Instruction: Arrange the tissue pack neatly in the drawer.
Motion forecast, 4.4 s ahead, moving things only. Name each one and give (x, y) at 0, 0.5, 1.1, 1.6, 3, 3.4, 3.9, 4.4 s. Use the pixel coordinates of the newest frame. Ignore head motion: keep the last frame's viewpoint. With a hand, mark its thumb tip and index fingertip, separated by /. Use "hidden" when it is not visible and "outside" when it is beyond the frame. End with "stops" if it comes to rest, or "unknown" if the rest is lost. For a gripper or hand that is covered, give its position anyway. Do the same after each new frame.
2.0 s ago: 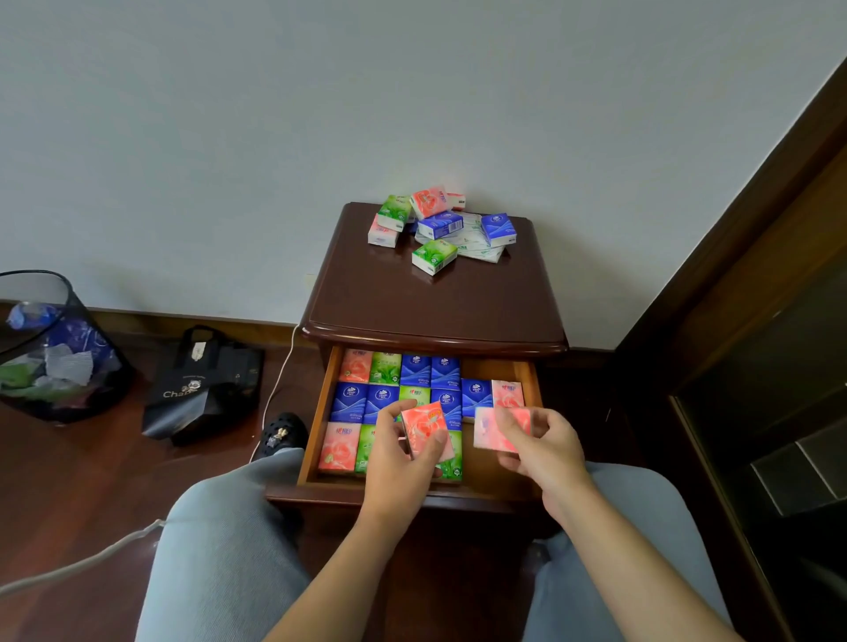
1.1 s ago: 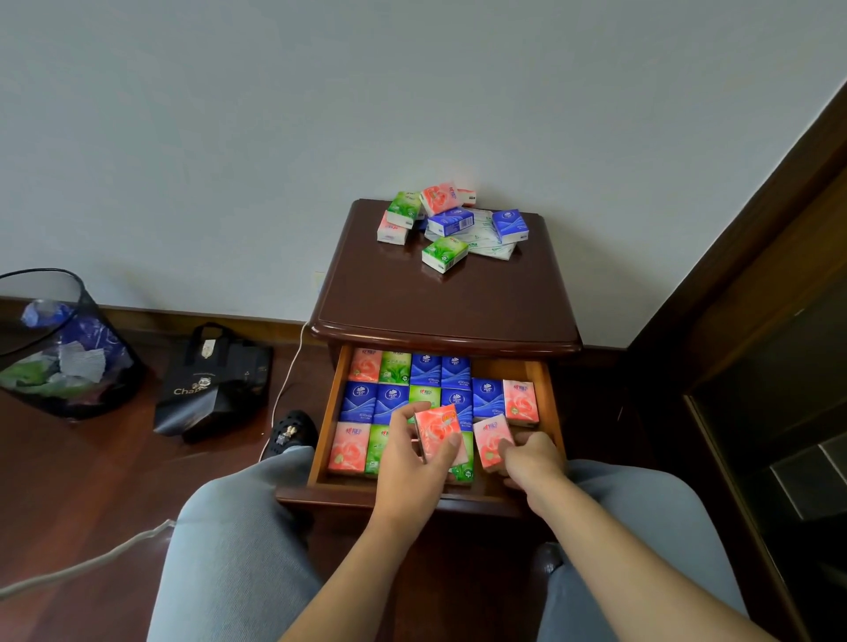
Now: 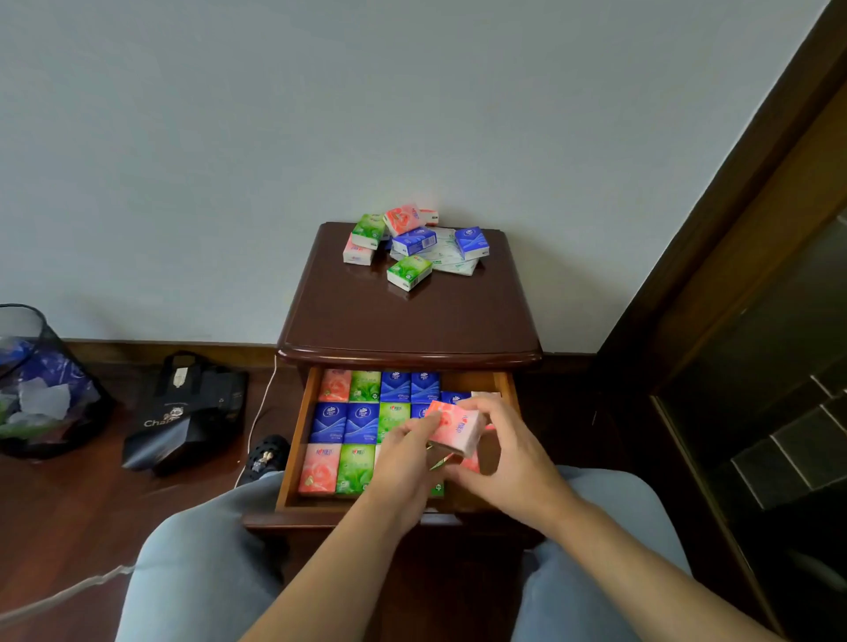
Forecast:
pink tissue pack: (470, 459) (470, 459) (470, 459) (470, 459) (454, 414) (456, 411) (455, 389) (455, 391)
pink tissue pack: (454, 426) (487, 430) (493, 445) (493, 459) (484, 415) (488, 409) (484, 386) (485, 391)
blue tissue pack: (455, 398) (455, 398) (455, 398) (455, 398) (453, 381) (452, 380) hidden hidden
left hand: (442, 416)/(449, 426) (495, 426)/(469, 410) (458, 463)/(460, 438) (462, 473)/(460, 448) (442, 474)/(437, 430) (442, 479)/(438, 432) (442, 479)/(438, 431) (412, 336)/(408, 315)
right hand: (444, 467)/(461, 405) (481, 453)/(496, 399) (473, 441)/(491, 426) (475, 481)/(490, 439) (461, 418)/(471, 399) (464, 421)/(474, 417) (472, 402)/(474, 397) (478, 321)/(490, 306)

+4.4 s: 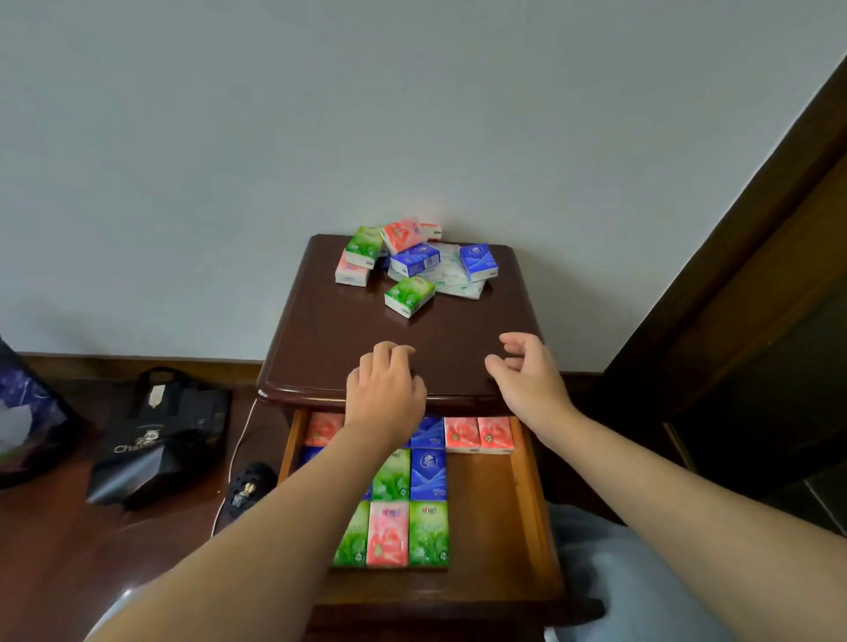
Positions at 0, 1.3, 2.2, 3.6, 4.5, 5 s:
blue tissue pack: (478, 261) (459, 311) (451, 320) (467, 478) stops
green tissue pack: (363, 246) (363, 246) (336, 288) (399, 497) (410, 507) (476, 493)
left hand: (414, 374)/(408, 349) (378, 293)/(337, 262) (348, 297)/(328, 281) (406, 491)/(380, 462) (416, 494)/(401, 474) (471, 493)/(445, 457)
right hand: (489, 357)/(501, 339) (447, 323)/(472, 302) (451, 308)/(454, 301) (474, 489)/(481, 477) (466, 509)/(471, 455) (468, 529)/(473, 459)

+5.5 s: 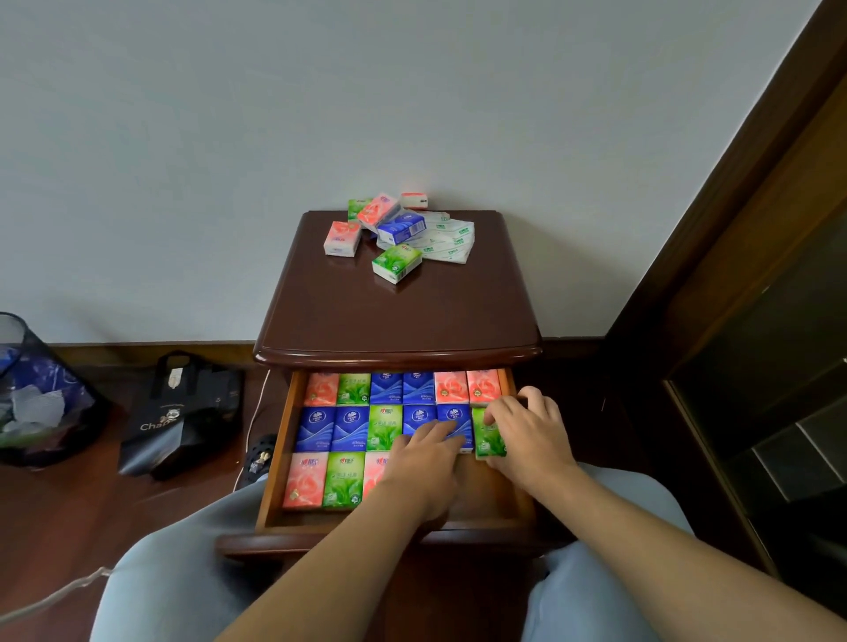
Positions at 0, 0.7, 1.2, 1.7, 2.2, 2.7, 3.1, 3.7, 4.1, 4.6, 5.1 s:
blue tissue pack: (401, 228) (401, 228) (401, 228) (400, 226) (451, 274) (455, 286) (451, 315) (460, 474) stops
green tissue pack: (397, 262) (397, 262) (397, 262) (397, 262) (397, 262) (401, 258) (382, 318) (399, 436) (392, 439) (394, 439) (402, 452)
left hand: (453, 463)/(464, 428) (450, 414)/(451, 400) (376, 330)/(340, 302) (388, 302)/(354, 271) (406, 283)/(386, 240) (404, 273)/(388, 239) (386, 341)/(361, 296) (404, 462)/(375, 412) (397, 468)/(373, 420) (398, 466)/(379, 416) (404, 478)/(381, 419)
right hand: (479, 452)/(487, 416) (523, 391)/(515, 393) (450, 318)/(451, 296) (381, 235)/(423, 212) (442, 284)/(455, 270) (456, 270)/(460, 262) (440, 305)/(465, 287) (456, 473)/(482, 451) (460, 465)/(483, 463) (456, 462)/(479, 469) (450, 463)/(448, 420)

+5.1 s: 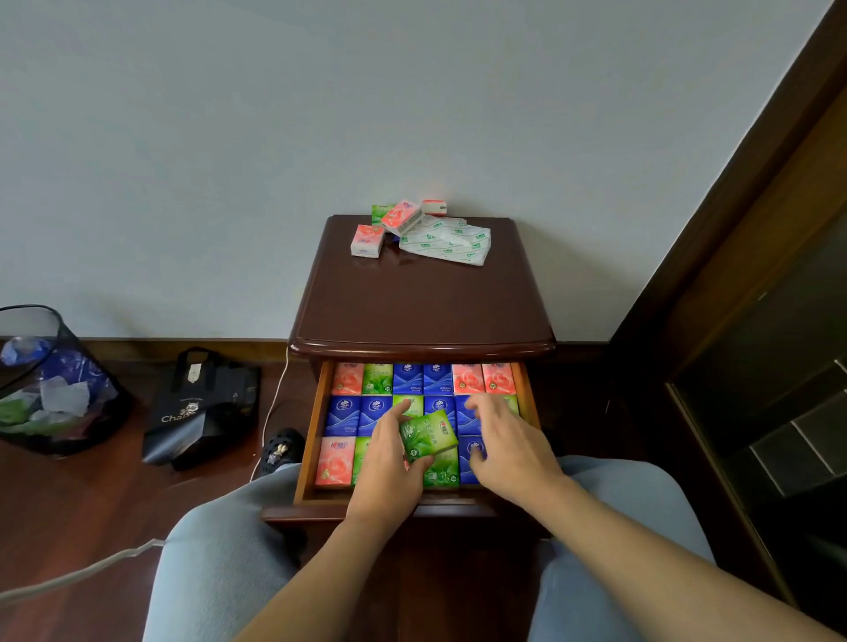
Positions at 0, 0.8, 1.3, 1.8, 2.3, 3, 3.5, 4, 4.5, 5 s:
green tissue pack: (427, 434) (490, 426) (515, 453) (510, 458) (509, 459) (511, 449) stops
pink tissue pack: (401, 217) (401, 217) (401, 217) (401, 217) (401, 217) (401, 217) (401, 216) (413, 241) (432, 281) (425, 280)
left hand: (429, 458)/(407, 404) (483, 432)/(474, 409) (476, 454)/(473, 440) (464, 475)/(477, 445) (452, 476)/(480, 446) (403, 333)/(395, 323) (393, 291)/(350, 263) (391, 281)/(353, 249) (385, 272)/(360, 238) (383, 246)/(360, 218)
right hand: (470, 446)/(469, 407) (497, 418)/(488, 397) (508, 477)/(508, 419) (500, 473)/(508, 427) (495, 480)/(509, 446) (469, 340)/(471, 339) (397, 237)/(416, 211) (407, 251)/(415, 224) (429, 297)/(436, 282) (423, 296)/(420, 263)

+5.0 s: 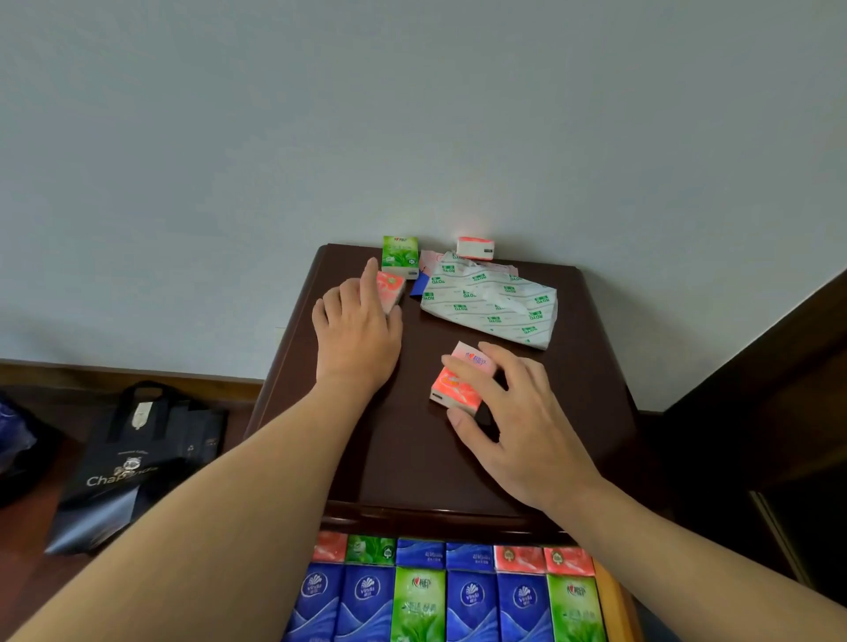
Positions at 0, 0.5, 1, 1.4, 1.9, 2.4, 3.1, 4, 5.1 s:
pink tissue pack: (462, 379) (472, 390) (417, 590) (343, 627) (315, 574) (322, 567) stops
pink tissue pack: (386, 291) (380, 419) outside outside outside outside (392, 630) (374, 565) (370, 565)
left hand: (396, 307)/(364, 261) (391, 455)/(373, 379) outside/(185, 640) outside outside outside outside outside/(316, 600) (405, 421)/(361, 367)
right hand: (458, 412)/(456, 355) (457, 414)/(453, 365) outside/(403, 549) outside/(345, 590) (295, 624)/(316, 580) outside outside/(411, 629) (382, 580)/(398, 558) (481, 434)/(501, 398)

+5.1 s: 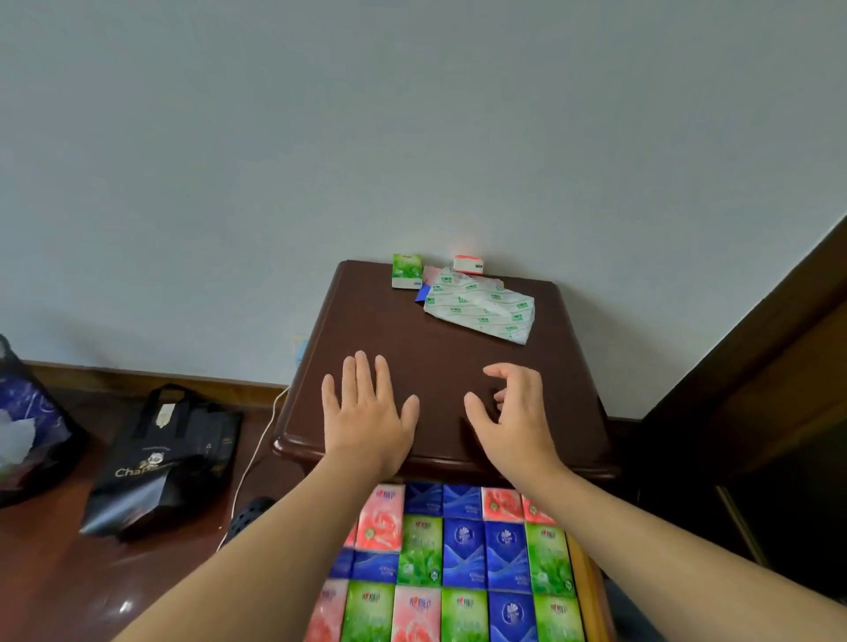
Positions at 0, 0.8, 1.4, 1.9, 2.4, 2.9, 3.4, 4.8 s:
pink tissue pack: (468, 263) (460, 263) (467, 331) (466, 332) (468, 330) (418, 528) (332, 601) (305, 617)
green tissue pack: (406, 270) (406, 270) (406, 270) (403, 266) (375, 352) (286, 575) (228, 626) (358, 617)
left hand: (411, 392)/(377, 352) (416, 347)/(394, 313) (399, 312)/(401, 275) (415, 280)/(415, 274) (386, 377)/(356, 332) (328, 578)/(261, 538) (243, 599)/(217, 581) (261, 599)/(264, 567)
right hand: (470, 402)/(486, 375) (460, 270)/(460, 266) (463, 350)/(476, 328) (462, 349)/(476, 328) (463, 350)/(474, 327) (389, 566)/(413, 497) (330, 595)/(352, 580) (363, 605)/(385, 582)

